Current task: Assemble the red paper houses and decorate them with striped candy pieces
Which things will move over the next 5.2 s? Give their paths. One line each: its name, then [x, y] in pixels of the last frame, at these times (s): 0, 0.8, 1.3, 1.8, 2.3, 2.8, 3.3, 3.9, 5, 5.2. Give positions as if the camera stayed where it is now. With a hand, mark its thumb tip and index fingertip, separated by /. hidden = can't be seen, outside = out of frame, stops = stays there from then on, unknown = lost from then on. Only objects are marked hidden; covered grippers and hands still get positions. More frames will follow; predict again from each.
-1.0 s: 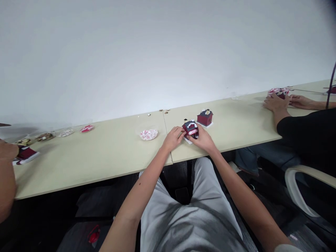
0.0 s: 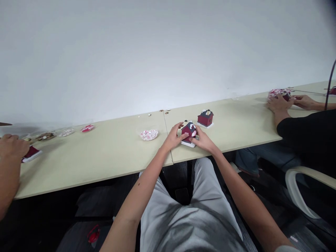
red paper house with dark roof: [188, 133] [145, 148] [92, 143] [89, 141] stops
red paper house with dark roof: [206, 118] [206, 118] [206, 118] [206, 118] [201, 119] [189, 130] [184, 133] [186, 130] stops
left hand: [188, 134]/[183, 122] [148, 150]/[140, 138] [95, 137]/[82, 136] [180, 149]/[184, 137] [148, 133]/[151, 131] [156, 117]/[158, 117] [174, 125]/[176, 125] [180, 129]/[179, 129] [182, 131]/[179, 131] [182, 130]/[180, 136]
right hand: [189, 137]/[190, 125] [192, 147]/[190, 140] [218, 120]/[212, 131] [190, 124]/[175, 127] [199, 119]/[205, 113] [192, 135]/[193, 124] [187, 137]/[186, 126] [186, 137]/[191, 124] unknown

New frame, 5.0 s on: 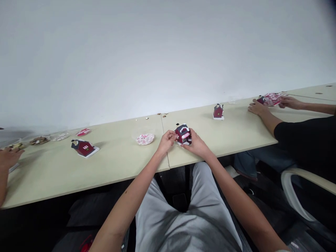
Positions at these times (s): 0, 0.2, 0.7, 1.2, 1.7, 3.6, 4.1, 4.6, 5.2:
red paper house with dark roof: [183, 135] [183, 135] [183, 136] [184, 136] [183, 140] hidden [88, 151] stops
red paper house with dark roof: [261, 101] [261, 101] [261, 101] [261, 101] [261, 101] [200, 114] [194, 121] [187, 131] [183, 133]
left hand: [179, 135]/[176, 136] [179, 135]/[177, 140] [180, 135]/[180, 142] [182, 137]/[180, 143] [185, 143]/[181, 129] unknown

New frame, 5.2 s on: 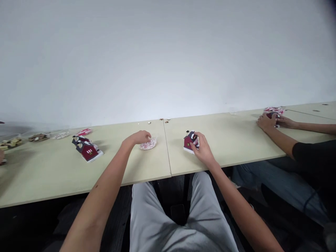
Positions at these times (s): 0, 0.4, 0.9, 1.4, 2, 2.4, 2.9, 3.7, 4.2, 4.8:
left hand: [149, 142]/[150, 140] [147, 143]/[148, 144] [147, 143]/[149, 143] [148, 144]/[148, 145] [148, 142]/[148, 143] [167, 127]/[166, 126] [182, 140]/[181, 139] [186, 144]/[185, 142] [187, 146]/[187, 145] [186, 146]/[188, 144]

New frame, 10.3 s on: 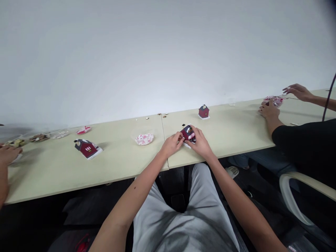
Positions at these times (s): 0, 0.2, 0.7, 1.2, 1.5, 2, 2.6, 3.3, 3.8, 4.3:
red paper house with dark roof: [188, 135] [189, 134] [188, 135] [187, 135] [183, 136] [182, 137] [181, 142] [103, 155] [94, 149] [90, 148]
red paper house with dark roof: [204, 111] [204, 111] [204, 111] [204, 111] [204, 111] [204, 111] [204, 111] [204, 111] [201, 112] [196, 122]
left hand: [184, 139]/[184, 137] [184, 139]/[184, 137] [184, 138]/[184, 138] [186, 139]/[179, 136] [188, 143]/[181, 126] [188, 143]/[180, 125] [186, 145]/[183, 131] [106, 153]/[100, 144] [99, 145]/[91, 140] [90, 140]/[82, 137]
right hand: [186, 141]/[190, 125] [186, 140]/[190, 125] [186, 140]/[190, 125] [186, 141]/[189, 125] [187, 142]/[186, 126] [187, 143]/[186, 127] [188, 143]/[184, 133] [205, 114]/[215, 106] [199, 113]/[206, 110] [194, 123]/[202, 116]

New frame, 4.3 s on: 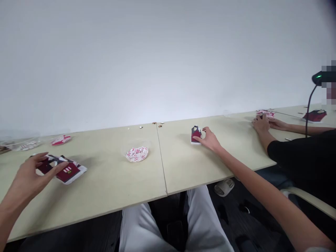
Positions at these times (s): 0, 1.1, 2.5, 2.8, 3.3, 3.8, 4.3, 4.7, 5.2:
red paper house with dark roof: [196, 135] [195, 147] [194, 152] [194, 154] stops
left hand: [66, 160]/[56, 155] [151, 140]/[152, 142] [191, 160]/[189, 159] [190, 158]/[188, 158] [190, 158]/[188, 160] [191, 159]/[190, 163] stops
right hand: [195, 137]/[202, 129] [195, 151]/[198, 138] [193, 158]/[195, 144] [191, 162]/[196, 146] stops

